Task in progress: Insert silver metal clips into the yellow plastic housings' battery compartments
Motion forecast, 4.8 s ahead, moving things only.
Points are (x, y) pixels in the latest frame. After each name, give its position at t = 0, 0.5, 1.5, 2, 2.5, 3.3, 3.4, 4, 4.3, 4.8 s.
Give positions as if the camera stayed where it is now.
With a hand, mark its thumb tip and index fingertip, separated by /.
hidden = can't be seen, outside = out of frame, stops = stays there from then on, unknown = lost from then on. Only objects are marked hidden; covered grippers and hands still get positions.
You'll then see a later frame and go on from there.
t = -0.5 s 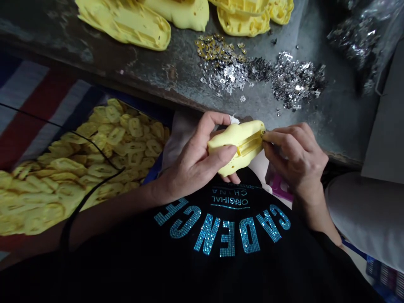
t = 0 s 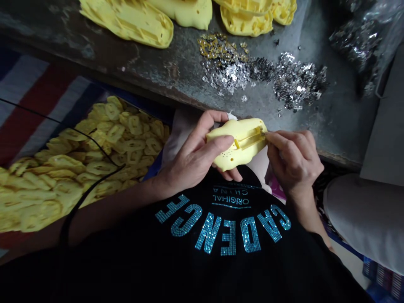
yellow plastic housing: (237, 143) (238, 147) (258, 162) (258, 161) (234, 145) (203, 157) (202, 157) (214, 156) (213, 156) (220, 162)
silver metal clip: hidden hidden hidden hidden hidden hidden hidden (245, 102) (253, 113) (237, 149)
left hand: (240, 137)/(233, 123) (243, 144)/(235, 126) (237, 220)/(276, 141) (250, 208)/(264, 149) (242, 133)/(240, 117) (207, 146)/(207, 127) (204, 144)/(206, 128) (213, 151)/(213, 132) (216, 144)/(203, 141) (232, 145)/(214, 143)
right hand: (270, 143)/(261, 135) (269, 141)/(258, 135) (264, 153)/(273, 136) (266, 150)/(275, 135) (244, 157)/(246, 131) (246, 102)/(241, 101) (245, 103)/(240, 103) (249, 106)/(247, 105) (252, 115)/(256, 117) (239, 154)/(238, 149)

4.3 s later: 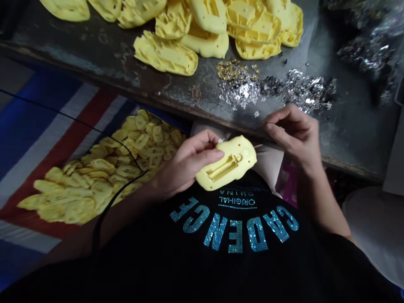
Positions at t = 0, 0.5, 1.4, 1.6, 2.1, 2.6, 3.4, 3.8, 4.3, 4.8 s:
yellow plastic housing: (227, 163) (234, 169) (240, 172) (241, 172) (239, 168) (247, 165) (247, 151) (231, 146) (227, 144) (227, 140)
silver metal clip: (263, 125) (248, 158) (250, 160) (250, 160) (250, 155) hidden hidden hidden hidden hidden
left hand: (230, 154)/(218, 150) (244, 155)/(228, 152) (250, 152)/(235, 156) (249, 151)/(235, 155) (246, 146)/(231, 155) (258, 168)/(241, 155) (247, 175)/(245, 166) (229, 157)/(237, 129) (223, 143)/(230, 113) (220, 130)/(236, 111)
right hand: (263, 127)/(266, 128) (250, 162)/(249, 158) (252, 164)/(258, 156) (249, 166)/(256, 159) (255, 158)/(257, 160) (246, 164)/(250, 140) (248, 155)/(258, 126) (244, 140)/(246, 116) (271, 109)/(269, 110) (280, 117)/(278, 118)

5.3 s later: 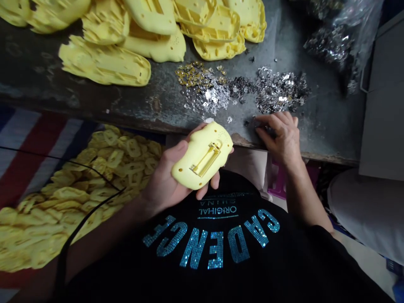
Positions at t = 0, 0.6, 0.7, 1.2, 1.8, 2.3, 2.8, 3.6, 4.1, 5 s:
yellow plastic housing: (203, 156) (217, 164) (217, 166) (215, 171) (216, 168) (226, 166) (257, 176) (182, 158) hidden hidden
yellow plastic housing: (213, 28) (213, 28) (213, 28) (213, 28) (213, 28) (213, 28) (213, 28) (213, 28) (213, 28) (220, 168)
silver metal clip: (255, 124) (238, 157) (235, 159) (229, 163) (228, 167) hidden hidden hidden hidden hidden
left hand: (187, 140)/(213, 123) (205, 145)/(228, 127) (206, 148)/(229, 129) (206, 155)/(228, 132) (204, 150)/(225, 131) (221, 172)/(228, 131) (260, 213)/(256, 159) (174, 188)/(167, 162) (124, 180)/(116, 165) (231, 168)/(216, 161)
right hand: (258, 126)/(254, 123) (241, 159)/(238, 159) (239, 161)/(234, 162) (232, 171)/(225, 167) (238, 172)/(222, 173) (231, 168)/(229, 136) (261, 185)/(275, 144) (226, 119)/(221, 92) (236, 34)/(232, 32) (275, 148)/(274, 144)

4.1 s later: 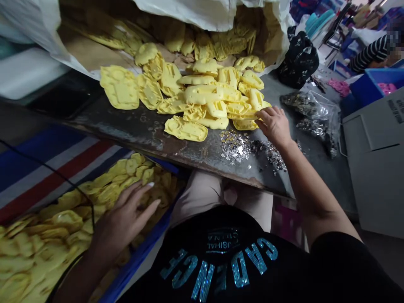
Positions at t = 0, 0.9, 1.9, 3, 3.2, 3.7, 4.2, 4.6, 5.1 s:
yellow plastic housing: (243, 111) (233, 205) (234, 196) (242, 200) (244, 198) (252, 196) (270, 238) (267, 232) (236, 191)
silver metal clip: hidden hidden (270, 176) (263, 195) (262, 196) hidden hidden hidden hidden
left hand: (160, 205)/(159, 191) (253, 203)/(239, 196) (248, 192)/(235, 190) (251, 208)/(237, 200) (252, 206)/(236, 198) (258, 226)/(249, 217) (269, 286)/(283, 213) (272, 295)/(285, 215) (245, 218)/(241, 191)
right hand: (257, 119)/(254, 117) (283, 192)/(282, 188) (272, 179)/(270, 177) (267, 200)/(259, 196) (271, 199)/(263, 195) (264, 203)/(264, 187) (277, 225)/(281, 204) (276, 218)/(282, 203) (259, 211)/(265, 192)

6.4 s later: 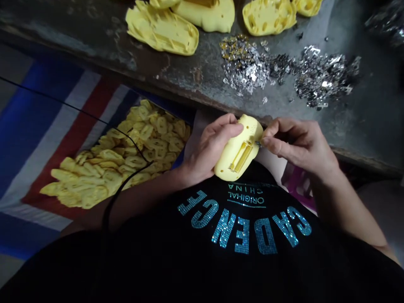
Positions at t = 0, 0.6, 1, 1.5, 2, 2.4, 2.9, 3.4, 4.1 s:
yellow plastic housing: (239, 149) (244, 157) (246, 157) (251, 156) (264, 150) (306, 155) (307, 160) (253, 127) (212, 125)
silver metal clip: (259, 143) (257, 150) (255, 148) (259, 152) hidden hidden hidden hidden hidden
left hand: (248, 127)/(232, 134) (251, 129)/(247, 141) (246, 130)/(247, 140) (254, 132)/(243, 142) (280, 134)/(264, 144) (289, 180)/(306, 141) (286, 168)/(307, 145) (252, 137)/(252, 116) (207, 121)/(212, 107)
right hand: (258, 150)/(266, 147) (255, 153)/(261, 151) (259, 149)/(259, 149) (256, 163)/(257, 128) (265, 156)/(270, 119) (307, 165)/(336, 127) (296, 165)/(348, 130) (293, 129)/(298, 113) (268, 102)/(264, 104)

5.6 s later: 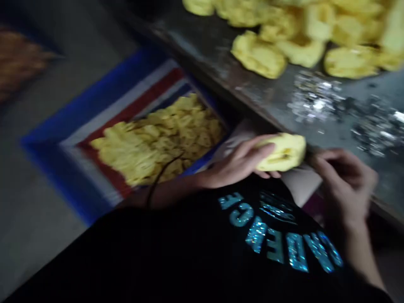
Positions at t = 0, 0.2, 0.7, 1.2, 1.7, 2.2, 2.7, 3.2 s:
yellow plastic housing: (280, 152) (286, 159) (292, 165) stops
left hand: (285, 146)/(288, 137) (291, 149)/(288, 140) (295, 161)/(295, 144) (302, 161)/(295, 143) (304, 168)/(298, 145) (300, 159)/(292, 140) (303, 168)/(296, 144) (300, 165)/(296, 145)

